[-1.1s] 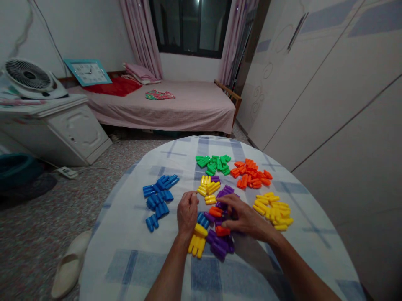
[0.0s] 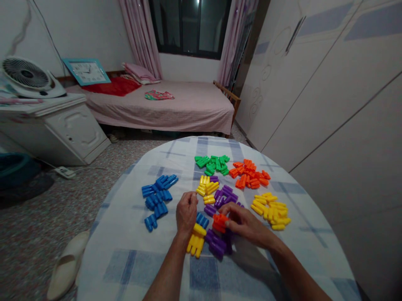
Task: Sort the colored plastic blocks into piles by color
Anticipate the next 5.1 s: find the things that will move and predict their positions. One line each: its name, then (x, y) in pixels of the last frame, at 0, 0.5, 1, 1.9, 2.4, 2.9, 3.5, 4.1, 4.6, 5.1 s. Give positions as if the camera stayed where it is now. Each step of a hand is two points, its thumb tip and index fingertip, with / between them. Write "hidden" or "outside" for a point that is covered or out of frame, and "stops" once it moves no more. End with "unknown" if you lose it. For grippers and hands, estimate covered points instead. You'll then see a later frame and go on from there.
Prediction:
orange block: (220, 221) (212, 217) (209, 217) (235, 175) (210, 181) (244, 163) (238, 157) stops
orange block: (219, 227) (213, 226) (207, 225) (234, 185) (206, 192) (241, 171) hidden hidden hidden hidden
purple block cluster: (226, 196) (226, 196) (226, 196) (229, 192) (230, 187) (230, 187) (219, 198) (219, 201) (226, 199) (226, 199)
left hand: (194, 195)/(198, 195) (194, 195)/(199, 196) (194, 195)/(199, 197) (195, 195)/(199, 196) (206, 199)/(206, 193) (201, 196)/(201, 191) stops
right hand: (224, 222)/(223, 218) (217, 221)/(212, 215) (214, 223)/(206, 221) (234, 180)/(235, 173) (209, 187)/(210, 180) (245, 165)/(244, 159) (221, 192)/(220, 183) (216, 185)/(214, 177) (241, 210)/(235, 199) (246, 232)/(251, 215)

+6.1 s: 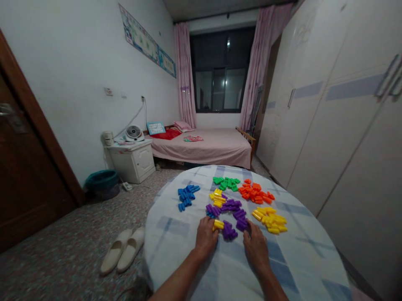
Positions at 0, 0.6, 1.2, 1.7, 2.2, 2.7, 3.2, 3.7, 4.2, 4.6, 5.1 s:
yellow three-prong block: hidden (217, 225) (228, 230) (275, 229) (278, 232) (276, 232) (276, 232) (276, 232) (276, 232) hidden hidden
yellow block: hidden hidden hidden hidden hidden (221, 200) (218, 197) (220, 194) (218, 195) (228, 206) (242, 224)
purple block: (229, 233) (229, 231) (233, 236) (237, 241) stops
left hand: (215, 230)/(217, 223) (220, 224)/(218, 215) (233, 244)/(227, 221) (220, 230)/(224, 225) (218, 223)/(219, 215) (221, 200)/(219, 193) (217, 199)/(216, 197) (218, 199)/(222, 191) (216, 198)/(216, 195) (223, 213)/(228, 206) (243, 231)/(244, 225)
right hand: (247, 231)/(245, 220) (236, 235)/(235, 222) (232, 236)/(230, 228) (277, 228)/(279, 225) (281, 232)/(287, 225) (278, 232)/(282, 225) (278, 232)/(282, 225) (278, 232)/(281, 226) (279, 232)/(283, 225) (256, 226)/(258, 214) (247, 229)/(246, 220)

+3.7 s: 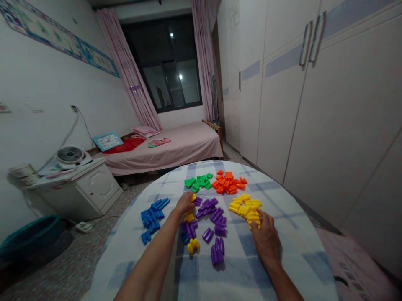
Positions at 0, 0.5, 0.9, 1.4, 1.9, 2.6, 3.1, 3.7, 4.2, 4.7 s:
yellow block: (193, 198) (191, 200) (202, 213) (220, 228) (229, 225) (251, 214) hidden hidden hidden hidden
yellow block: hidden hidden hidden hidden (206, 222) (194, 216) (213, 227) (274, 212) (247, 224) hidden
left hand: (192, 204)/(196, 194) (190, 205)/(189, 202) (198, 223)/(202, 212) (222, 237)/(222, 228) (206, 219)/(208, 223) (194, 219)/(195, 212) (212, 233)/(213, 219) (225, 249)/(225, 231) (224, 253)/(230, 245) (220, 245)/(225, 239)
right hand: (256, 219)/(257, 210) (257, 219)/(259, 209) (234, 225)/(232, 210) (227, 230)/(223, 221) (227, 228)/(226, 222) (255, 218)/(253, 209) (225, 239)/(216, 224) (270, 215)/(273, 212) (244, 225)/(242, 216) (231, 246)/(220, 235)

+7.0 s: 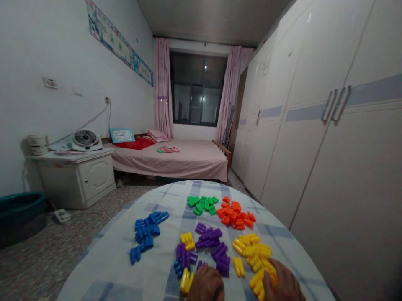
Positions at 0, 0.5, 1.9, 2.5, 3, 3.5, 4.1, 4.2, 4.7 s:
yellow block: (187, 281) (187, 281) (187, 281) (187, 281) (206, 283) (226, 285) hidden hidden hidden
yellow block: (187, 241) (187, 241) (187, 230) (193, 234) (204, 249) (220, 270) (249, 269) hidden hidden
left hand: (215, 291)/(223, 290) (217, 280)/(222, 281) (185, 235)/(188, 229) (194, 238)/(191, 234) (194, 282)/(196, 278) (229, 273)/(231, 264) (247, 266)/(257, 277) (253, 270)/(260, 284) (182, 239)/(184, 234)
right hand: (265, 273)/(265, 260) (246, 274)/(242, 269) (246, 276)/(242, 275) (246, 277)/(242, 278) (246, 278)/(241, 277) (220, 293)/(222, 260) (245, 269)/(242, 257) (252, 267)/(248, 256) (245, 273)/(243, 253)

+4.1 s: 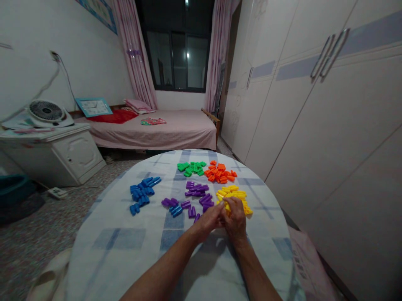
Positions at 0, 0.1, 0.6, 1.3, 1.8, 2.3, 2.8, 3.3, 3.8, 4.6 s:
blue block: (176, 210) (176, 210) (176, 210) (176, 210) (176, 210) (180, 213) (171, 208) (125, 206) stops
purple block: (192, 229) (192, 229) (192, 229) (192, 229) (192, 229) (192, 229) (192, 229) (190, 223) (188, 209) hidden
purple block cluster: (198, 190) (198, 190) (198, 190) (194, 192) (187, 196) (190, 195) (190, 195) (190, 195) (193, 195) (190, 196)
left hand: (225, 203)/(232, 210) (229, 205)/(234, 213) (173, 194)/(175, 190) (178, 194)/(179, 190) (171, 192)/(176, 190) (177, 202)/(178, 199) (169, 209)/(170, 195) (194, 235)/(196, 203) (183, 196)/(180, 188) (204, 217)/(209, 204)
right hand: (224, 206)/(222, 200) (230, 205)/(228, 199) (224, 209)/(223, 197) (201, 199)/(200, 187) (191, 195)/(192, 186) (204, 208)/(204, 198) (213, 204)/(213, 195) (216, 203)/(216, 193) (212, 206)/(210, 197) (212, 206)/(210, 197)

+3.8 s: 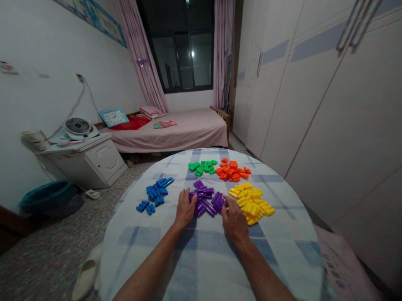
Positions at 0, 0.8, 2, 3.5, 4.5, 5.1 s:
blue block pile: (158, 192) (158, 192) (161, 192) (165, 199) (167, 194) (167, 194)
left hand: (195, 196)/(192, 188) (217, 217)/(222, 204) (157, 187)/(155, 183) (161, 224)/(169, 193) (203, 185)/(205, 183) (202, 218)/(195, 196)

